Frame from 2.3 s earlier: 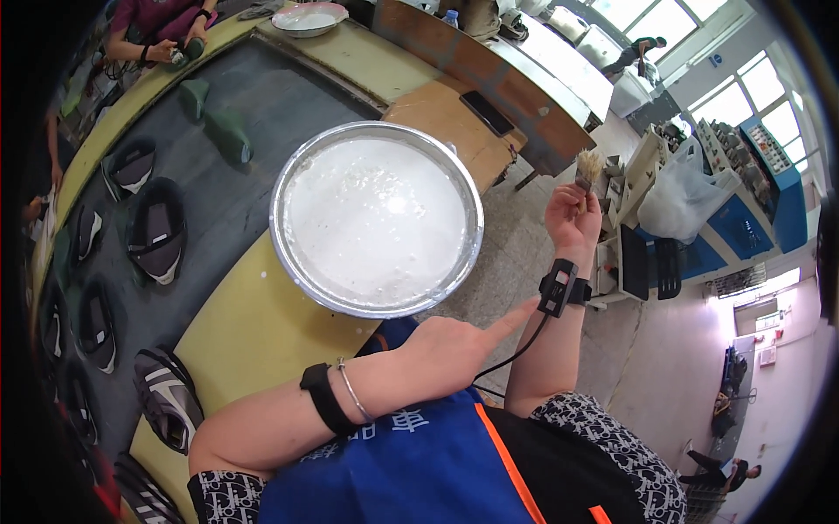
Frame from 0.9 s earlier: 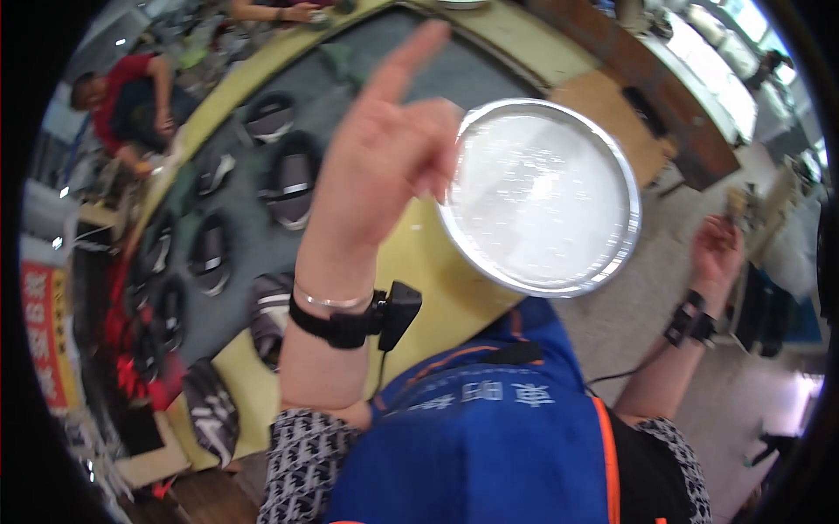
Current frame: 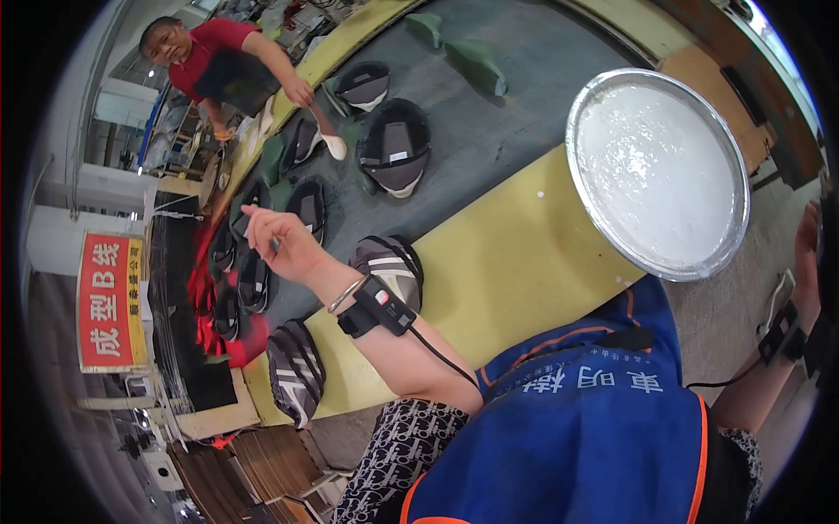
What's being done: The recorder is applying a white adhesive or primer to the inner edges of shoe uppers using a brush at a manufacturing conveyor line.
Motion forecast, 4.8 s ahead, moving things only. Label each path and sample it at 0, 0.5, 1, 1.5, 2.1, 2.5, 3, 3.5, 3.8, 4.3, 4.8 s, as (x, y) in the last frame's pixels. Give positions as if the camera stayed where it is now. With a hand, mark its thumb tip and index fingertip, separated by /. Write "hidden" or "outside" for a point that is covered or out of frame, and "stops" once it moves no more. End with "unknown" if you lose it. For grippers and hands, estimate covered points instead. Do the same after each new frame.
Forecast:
yellow-handled brush: (816, 192) (810, 174) (798, 168) (784, 163) (756, 173) (748, 173) (711, 195) (734, 190) (742, 182) (737, 202) (725, 198)
gray and black shoe upper: (388, 272) (388, 272) (388, 272) (388, 272) (383, 289) (432, 214) (553, 157) (607, 241) (624, 226) (634, 223) (647, 205)
left hand: (248, 237)/(238, 204) (261, 246)/(252, 226) (263, 294)/(252, 269) (323, 239)/(329, 229) (367, 310)/(347, 289) (421, 248)/(424, 221) (510, 201)/(530, 174) (557, 267)/(574, 248) (568, 244)/(585, 259) (578, 238)/(581, 202) (577, 221)/(574, 196)

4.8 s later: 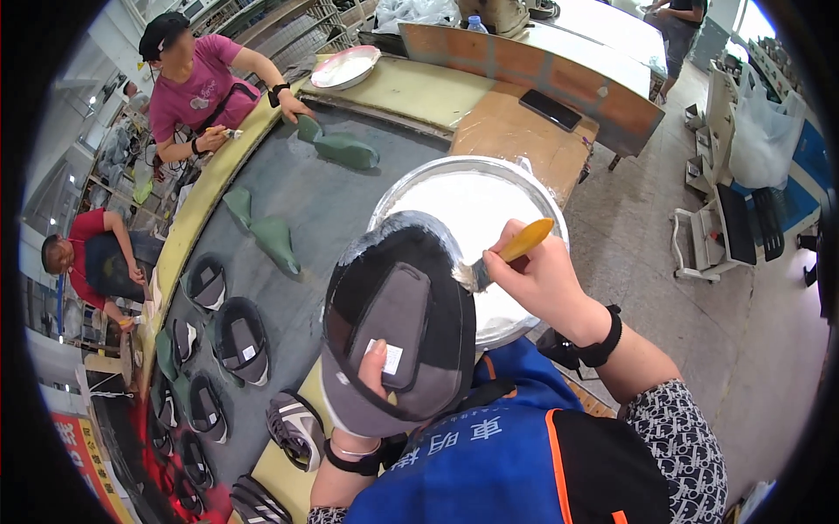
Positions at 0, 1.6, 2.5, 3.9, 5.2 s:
yellow-handled brush: (502, 255) (484, 265) (574, 202) (520, 237) (486, 211)
gray and black shoe upper: (399, 324) (336, 360) (275, 204) (242, 217) (242, 217)
gray and black shoe upper: (296, 430) (296, 430) (296, 430) (391, 339) (395, 305)
left hand: (375, 344)/(373, 322) (299, 286)/(260, 262) (256, 242)/(266, 236) (362, 357)/(382, 359) (414, 346)/(410, 326)
right hand: (487, 259)/(499, 261) (463, 268)/(475, 289) (576, 188)/(577, 196) (511, 245)/(517, 236) (469, 219)/(478, 216)

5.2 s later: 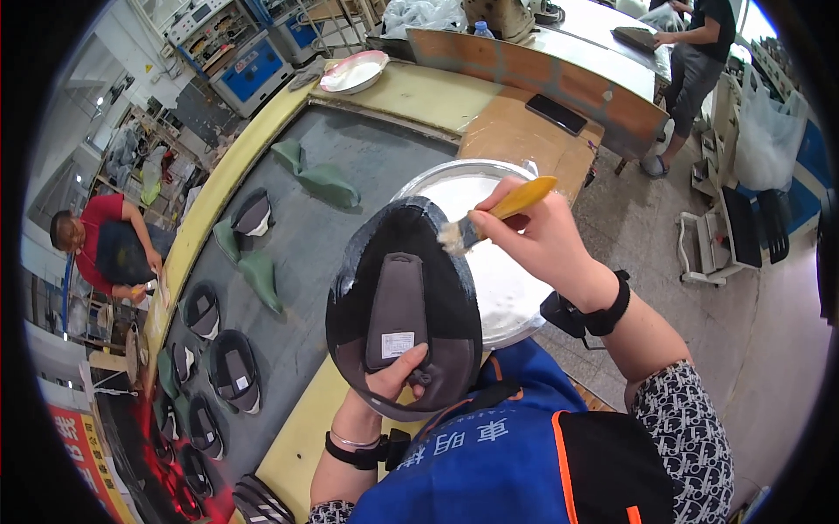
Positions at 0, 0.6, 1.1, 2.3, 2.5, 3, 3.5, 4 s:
yellow-handled brush: (496, 215) (465, 272) (451, 290) (575, 205) (601, 186) (564, 153) (526, 202) (557, 176)
gray and black shoe upper: (404, 309) (369, 296) (359, 361) (288, 323) (291, 330) (249, 323) stops
gray and black shoe upper: (262, 502) (262, 502) (262, 502) (262, 502) (262, 502) (262, 502) (275, 505) (286, 468)
stack of gray striped shoe uppers: hidden hidden hidden hidden hidden hidden (272, 496) (277, 454)
left hand: (422, 351)/(418, 330) (375, 316)/(383, 318) (332, 316)/(333, 286) (299, 335)/(304, 315) (300, 340)/(301, 326) (266, 376)/(272, 372) (259, 506)/(256, 512) (294, 501)/(260, 467)
right hand: (479, 223)/(488, 220) (451, 287)/(470, 275) (440, 311)/(460, 295) (588, 197)/(574, 195) (611, 173)/(597, 178) (574, 145)/(557, 144) (529, 184)/(520, 191) (567, 165)/(551, 171)

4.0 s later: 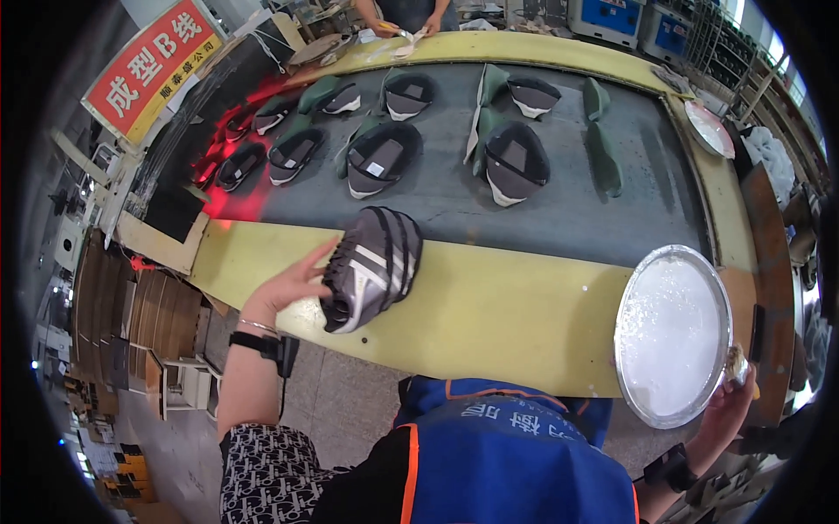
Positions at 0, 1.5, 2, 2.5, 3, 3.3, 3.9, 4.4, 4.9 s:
yellow-handled brush: (742, 371) (744, 380) (716, 386) (707, 386) (697, 362) (714, 368) (722, 372) (709, 371) (712, 358)
gray and black shoe upper: (367, 269) (318, 73) (523, 240) (571, 274) (583, 301) (629, 353) (639, 337) (636, 278) (645, 284)
stack of gray striped shoe uppers: (397, 259) (410, 271) stops
left hand: (330, 294)/(341, 237) (339, 47)/(348, 35) (512, 258)/(516, 256) (548, 285)/(555, 280) (551, 282)/(564, 279) (615, 342)/(613, 353) (620, 340)/(629, 321) (619, 315)/(621, 307) (632, 305)/(628, 308)
right hand: (751, 374)/(744, 365) (752, 382)/(744, 371) (726, 383)/(722, 380) (705, 382)/(704, 381) (691, 365)/(696, 365) (704, 366)/(709, 367) (717, 365)/(720, 365) (703, 362)/(704, 365) (703, 352)/(706, 362)

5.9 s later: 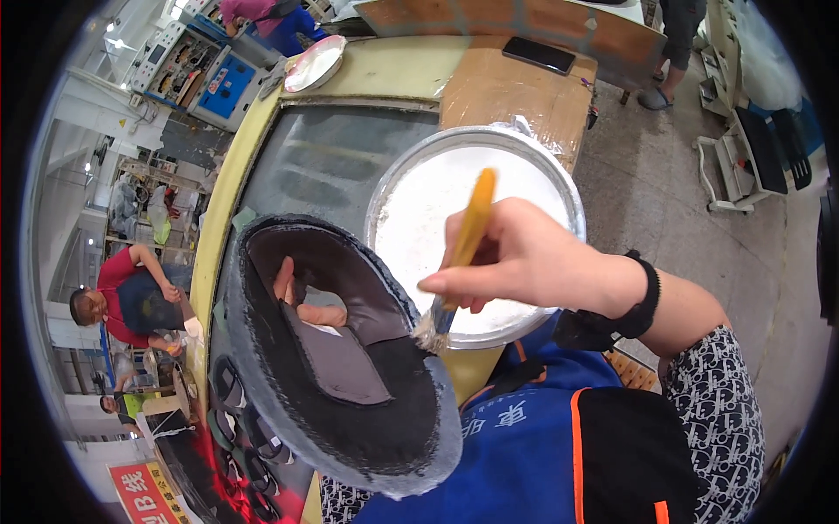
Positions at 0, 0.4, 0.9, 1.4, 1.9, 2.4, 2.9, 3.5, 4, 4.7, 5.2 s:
yellow-handled brush: (456, 262) (446, 237) (555, 163) (558, 170) (529, 184) (519, 189) (516, 199) (514, 221) (492, 236) (472, 239) (444, 254)
gray and black shoe upper: (343, 354) (330, 347) (295, 258) (254, 235) stops
gray and black shoe upper: (333, 459) (333, 459) (333, 459) (333, 459) (344, 456) (298, 463) (396, 347) (397, 329) (395, 304) (377, 273) (381, 373)
left hand: (300, 298)/(292, 267) (317, 306)/(328, 291) (298, 267)/(301, 252) (304, 389)/(292, 375) (364, 482)/(330, 460) (312, 488)/(287, 475) (380, 367)/(401, 372) (385, 349)/(385, 319) (388, 330)/(397, 326) (379, 302)/(389, 291) (346, 317)/(345, 279)
right hand: (432, 289)/(458, 289) (421, 258)/(441, 242) (550, 147)/(556, 157) (559, 152)/(560, 156) (532, 166)/(528, 171) (510, 197)/(521, 189) (515, 206)/(521, 196) (499, 235)/(506, 223) (477, 241)/(491, 244) (452, 259)/(476, 242) (428, 277)/(454, 256)

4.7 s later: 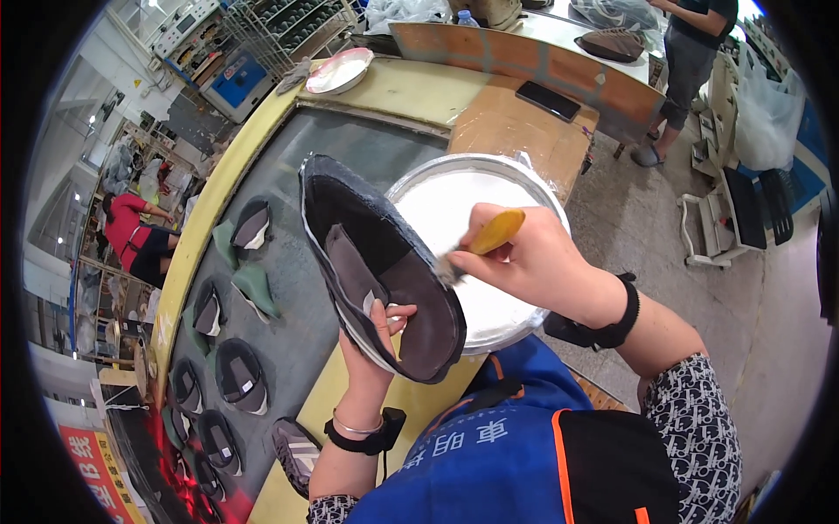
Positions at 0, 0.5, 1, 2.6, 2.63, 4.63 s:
yellow-handled brush: (478, 246) (452, 256) (477, 262) (555, 192) (551, 191) hidden
gray and black shoe upper: (381, 269) (368, 365) (365, 360) (294, 284) stops
stack of gray striped shoe uppers: (296, 455) (296, 455) hidden (285, 471) (284, 472) (346, 434)
left hand: (375, 299)/(384, 292) (344, 307)/(345, 273) (306, 290)/(256, 267) (311, 475)/(285, 450) (315, 479)/(286, 452) (372, 431)/(349, 424)
right hand: (458, 261)/(481, 250) (434, 274)/(461, 259) (456, 260)/(475, 278) (560, 176)/(562, 184) (559, 174)/(560, 182) unknown

